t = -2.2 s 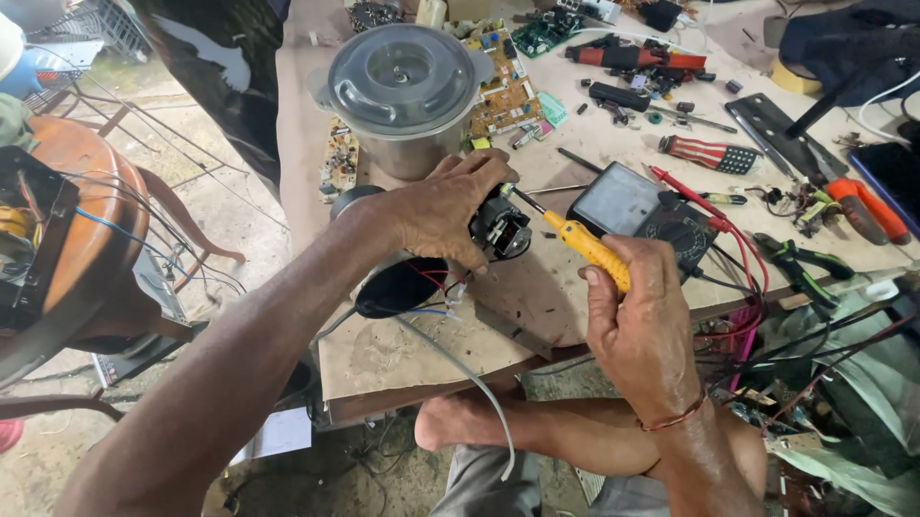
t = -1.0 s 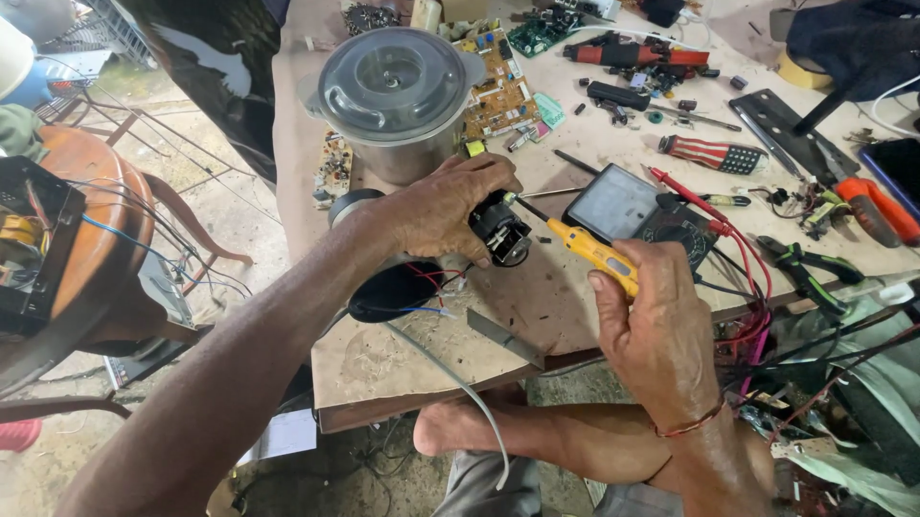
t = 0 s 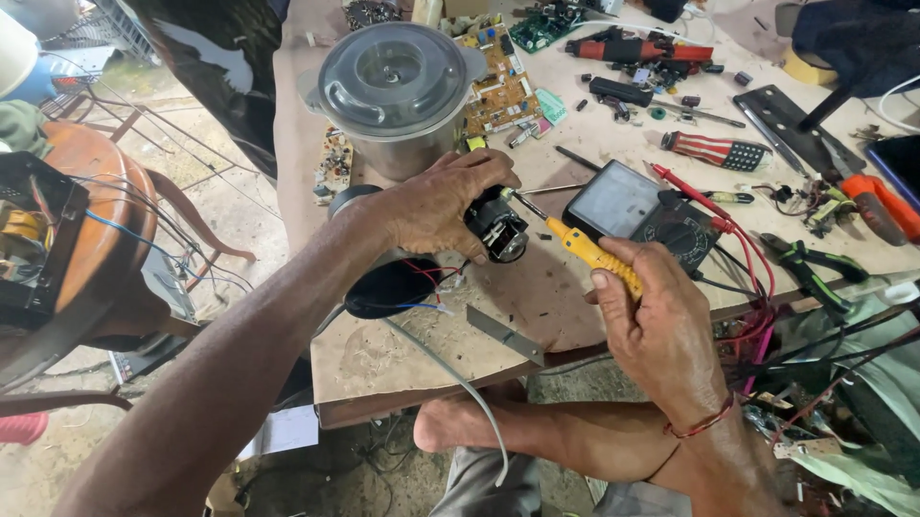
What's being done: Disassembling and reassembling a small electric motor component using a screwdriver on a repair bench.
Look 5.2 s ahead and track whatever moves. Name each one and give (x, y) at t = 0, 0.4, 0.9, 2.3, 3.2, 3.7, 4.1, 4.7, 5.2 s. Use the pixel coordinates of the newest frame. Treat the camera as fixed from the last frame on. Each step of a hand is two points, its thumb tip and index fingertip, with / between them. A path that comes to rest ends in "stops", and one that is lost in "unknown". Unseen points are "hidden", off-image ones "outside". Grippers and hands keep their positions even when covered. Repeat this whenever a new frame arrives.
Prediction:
yellow-handled screwdriver: (582, 246) (613, 316) (584, 377) (536, 257) stops
electric motor with round black cap: (496, 227) (488, 227) (463, 210) (381, 209) (405, 207) (417, 211) (418, 213) (422, 223) (425, 224)
left hand: (493, 265)/(517, 190) (523, 203)/(513, 186) (510, 193)/(488, 151) (294, 205)/(380, 122) (330, 158)/(399, 124) (378, 196)/(405, 138) (370, 194)/(402, 141) (374, 199)/(412, 151) (397, 217)/(418, 159)
right hand: (613, 269)/(613, 243) (633, 359)/(634, 317) (606, 411)/(603, 371) (549, 282)/(553, 251) stops

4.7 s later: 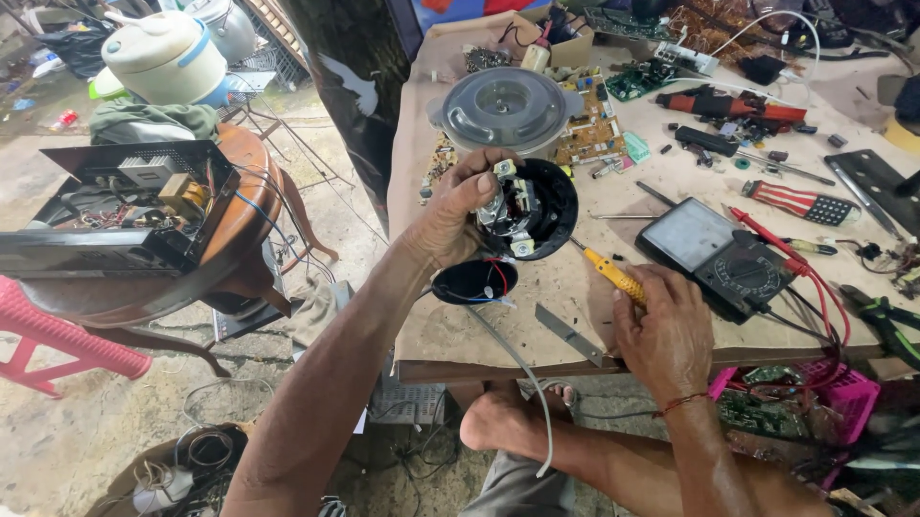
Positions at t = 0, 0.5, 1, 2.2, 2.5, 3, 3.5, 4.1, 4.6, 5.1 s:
yellow-handled screwdriver: (608, 270) (609, 271) (608, 271) (609, 271) (609, 271) hidden hidden hidden hidden (548, 255)
electric motor with round black cap: (525, 208) (528, 209) (527, 208) (525, 208) (527, 208) (520, 211) (554, 215) (566, 238) (546, 249) (526, 254)
stainless steel motor housing: (473, 274) (473, 274) (473, 274) (473, 274) (473, 274) (473, 274) (473, 274) (450, 248) (420, 229) (420, 229)
left hand: (496, 181)/(525, 155) (512, 195)/(528, 161) (507, 196)/(523, 161) (504, 197)/(518, 162) (513, 197)/(523, 159) (542, 234)/(527, 173) (570, 263)/(567, 174) (469, 234)/(455, 187) (518, 324)/(511, 196) (529, 326)/(527, 186)
right hand: (618, 296)/(627, 272) (617, 297)/(628, 272) (619, 297)/(628, 272) (611, 300)/(633, 271) (610, 300)/(632, 270) (514, 278)/(565, 200) (533, 262)/(575, 218) (577, 277)/(608, 241) (553, 303)/(588, 253) (547, 326)/(592, 212)

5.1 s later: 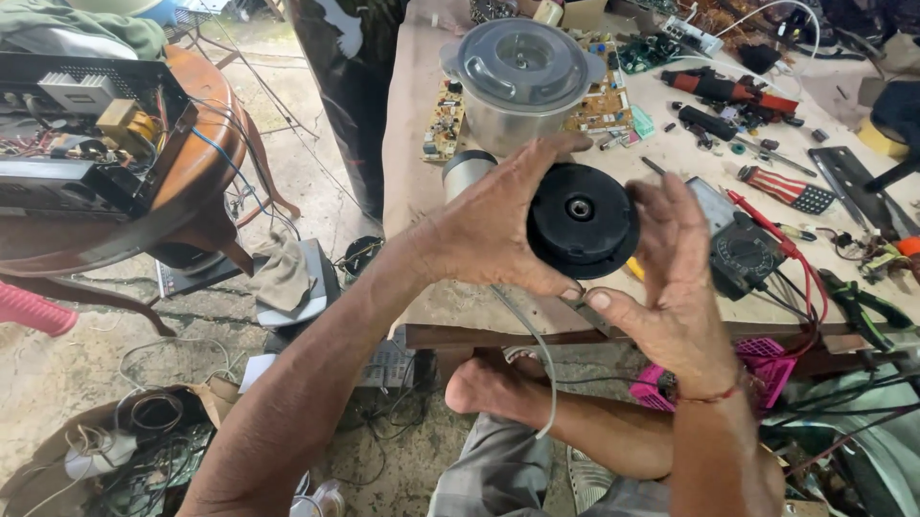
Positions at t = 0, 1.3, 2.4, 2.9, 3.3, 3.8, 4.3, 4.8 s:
electric motor with round black cap: (581, 220) (600, 259) (613, 273) (608, 268) (613, 252) (624, 249) (565, 240) (546, 226)
stainless steel motor housing: (469, 180) (469, 180) (486, 209) (482, 210) (484, 203) (517, 212) (518, 221) (509, 221)
left hand: (578, 295)/(588, 146) (586, 315)/(643, 146) (488, 270)/(508, 187) (473, 247)/(499, 171) (462, 221)/(493, 160) (483, 228)/(514, 159) (494, 226)/(523, 170) (490, 232)/(519, 166)
right hand: (590, 295)/(656, 180) (592, 339)/(569, 212) (604, 329)/(650, 221) (596, 321)/(649, 217) (594, 308)/(656, 204) (592, 315)/(666, 190) (545, 303)/(594, 182) (525, 285)/(561, 170)

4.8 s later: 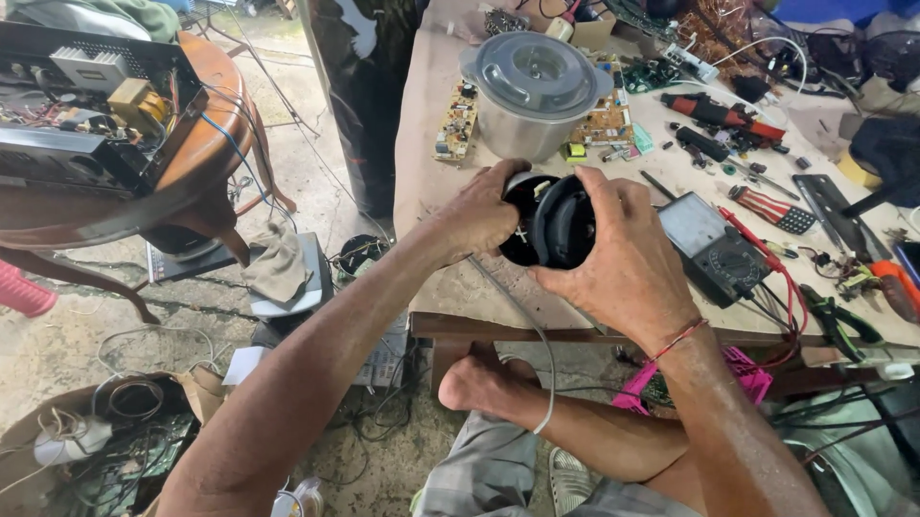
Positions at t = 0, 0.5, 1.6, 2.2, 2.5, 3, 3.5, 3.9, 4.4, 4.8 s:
electric motor with round black cap: (558, 223) (559, 210) (562, 173) (587, 188) (587, 191) (588, 225) (587, 215) (594, 186) stops
stainless steel motor housing: (523, 217) (514, 210) (514, 208) (533, 225) (535, 231) (540, 237) (539, 238) (546, 235) stops
left hand: (503, 227)/(532, 168) (489, 230)/(517, 166) (519, 259)/(518, 160) (531, 278)/(525, 171) (539, 285)/(531, 183) (559, 290)/(531, 193) (557, 303)/(524, 195) (557, 296)/(513, 212) (518, 258)/(513, 209) (550, 286)/(532, 193)
right hand: (534, 278)/(575, 171) (535, 264)/(570, 164) (540, 225)/(565, 129) (567, 248)/(588, 134) (569, 255)/(584, 140) (585, 290)/(576, 176) (580, 274)/(572, 170) (595, 234)/(585, 147) (596, 224)/(583, 145) (570, 193)/(596, 153)

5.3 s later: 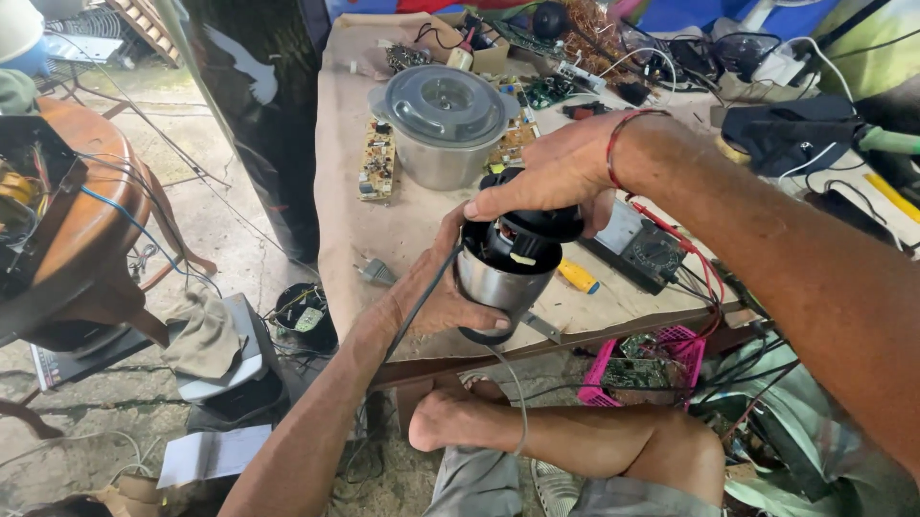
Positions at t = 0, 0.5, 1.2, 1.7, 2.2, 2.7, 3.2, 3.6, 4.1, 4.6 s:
electric motor with round black cap: (528, 223) (523, 224) (489, 219) (508, 234) (508, 235) (504, 240) (505, 237) (501, 237) (474, 226) (484, 220)
stainless steel motor housing: (502, 280) (503, 281) (481, 266) (483, 277) (478, 272) (476, 275) (476, 274) (476, 272) (468, 257) (478, 271)
left hand: (516, 318)/(476, 198) (511, 327)/(486, 214) (500, 296)/(460, 214) (502, 304)/(476, 225) (501, 307)/(461, 211) (507, 301)/(461, 208) (511, 299)/(460, 211) (500, 308)/(457, 209) (504, 266)/(459, 181) (517, 203)/(480, 189)
right hand: (462, 225)/(534, 192) (458, 231)/(534, 185) (462, 252)/(495, 179) (509, 275)/(489, 190) (515, 274)/(489, 202) (513, 277)/(479, 211) (509, 275)/(481, 206) (505, 274)/(474, 203) (483, 218)/(460, 184) (547, 269)/(539, 228)

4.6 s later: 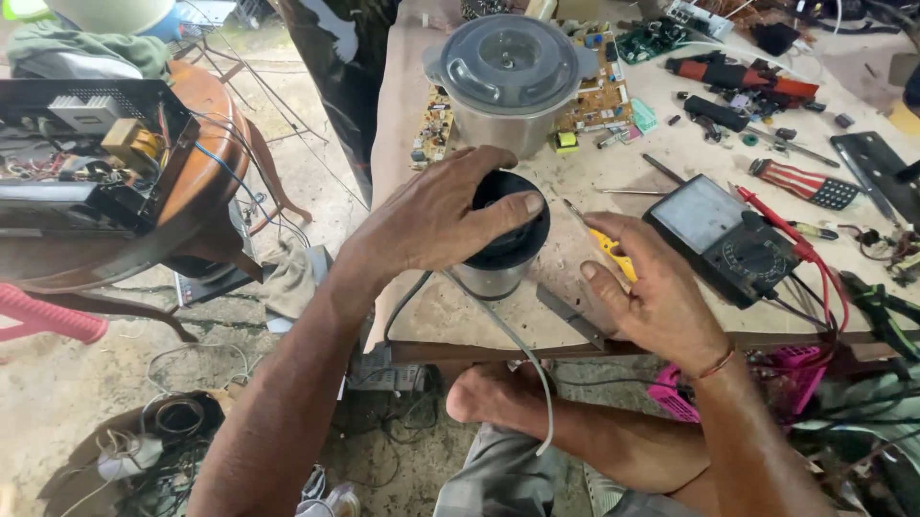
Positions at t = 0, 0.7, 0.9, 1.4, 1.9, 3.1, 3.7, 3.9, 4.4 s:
electric motor with round black cap: (506, 210) (517, 195) (517, 191) (532, 191) (548, 175) (515, 235) (522, 264) (524, 289) (470, 241)
stainless steel motor housing: (493, 267) (491, 254) (494, 249) (514, 231) (538, 213) (474, 271) (491, 301) (529, 308) (521, 269)
left hand: (535, 196)/(514, 170) (455, 208)/(487, 155) (489, 248)/(479, 151) (543, 263)/(498, 146) (557, 253)/(512, 136) (451, 254)/(477, 165) (523, 261)/(530, 215) (517, 291)/(528, 232) (439, 231)/(479, 219)
right hand: (586, 268)/(584, 219) (528, 252)/(549, 175) (540, 248)/(555, 172) (555, 240)/(570, 170) (577, 193)/(567, 152) (519, 271)/(515, 200) (521, 326)/(550, 196) (525, 365)/(558, 221) (516, 331)/(555, 224)

